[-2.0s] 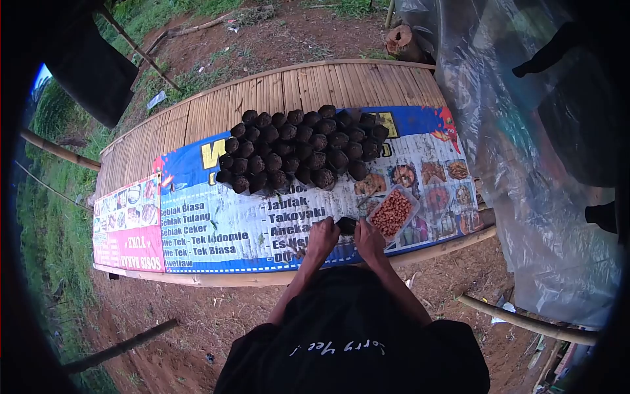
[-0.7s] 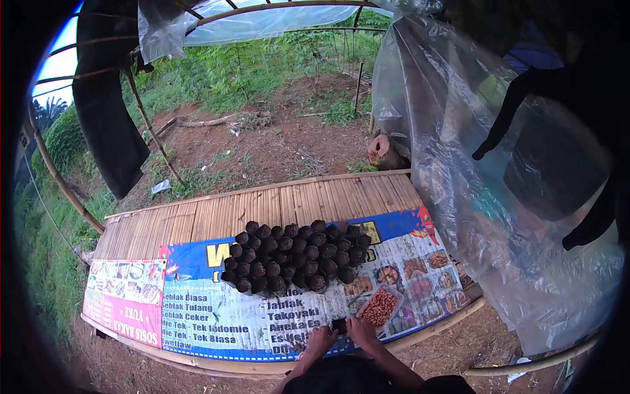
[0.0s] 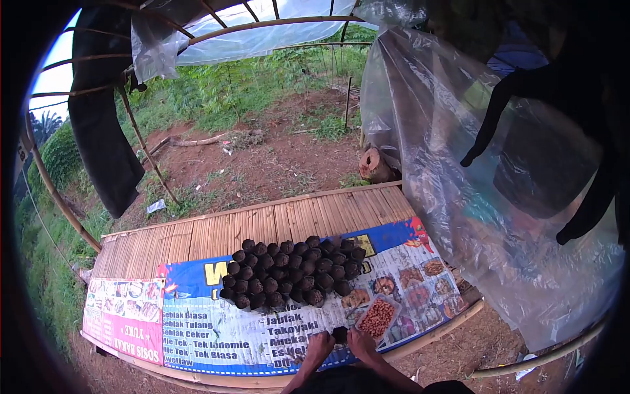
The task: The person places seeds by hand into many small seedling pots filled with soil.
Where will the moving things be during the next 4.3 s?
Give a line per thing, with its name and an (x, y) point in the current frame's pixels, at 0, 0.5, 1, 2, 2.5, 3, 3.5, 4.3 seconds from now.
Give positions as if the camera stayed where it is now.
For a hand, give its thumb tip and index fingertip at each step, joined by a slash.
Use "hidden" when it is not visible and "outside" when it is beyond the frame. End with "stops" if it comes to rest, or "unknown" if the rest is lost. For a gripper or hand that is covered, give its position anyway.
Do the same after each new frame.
small black soil-filled seedling pot: (341, 335) (348, 334) (399, 303) (409, 235) (405, 222) stops
clear plastic tub of seeds: (376, 318) (376, 318) (376, 318) (376, 318) (376, 318) (382, 316) (373, 320) (381, 302)
left hand: (332, 336)/(327, 338) (339, 333)/(337, 334) (384, 299)/(381, 302) (403, 248)/(400, 236) (401, 238)/(396, 226) (386, 281)/(384, 288) (364, 335)/(348, 327) (370, 333)/(365, 319)
right hand: (348, 332)/(351, 333) (354, 331)/(356, 332) (395, 316)/(402, 294) (406, 247)/(408, 235) (406, 234)/(410, 223) (415, 292)/(415, 283) (391, 318)/(390, 309) (381, 275)/(383, 270)

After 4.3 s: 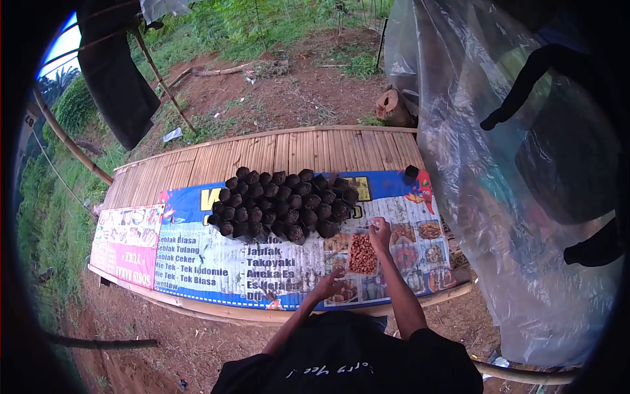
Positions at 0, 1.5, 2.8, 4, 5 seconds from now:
thin small stick: hidden (330, 257) (334, 256) (322, 274) (323, 276)
left hand: (344, 284)/(343, 268) (317, 282)/(313, 264) (320, 288)/(306, 264) (324, 286)/(317, 270) (323, 286)/(318, 268)
right hand: (370, 225)/(373, 220) (327, 264)/(330, 266) (329, 257)/(333, 253) (324, 275)/(323, 272) (324, 277)/(324, 274)

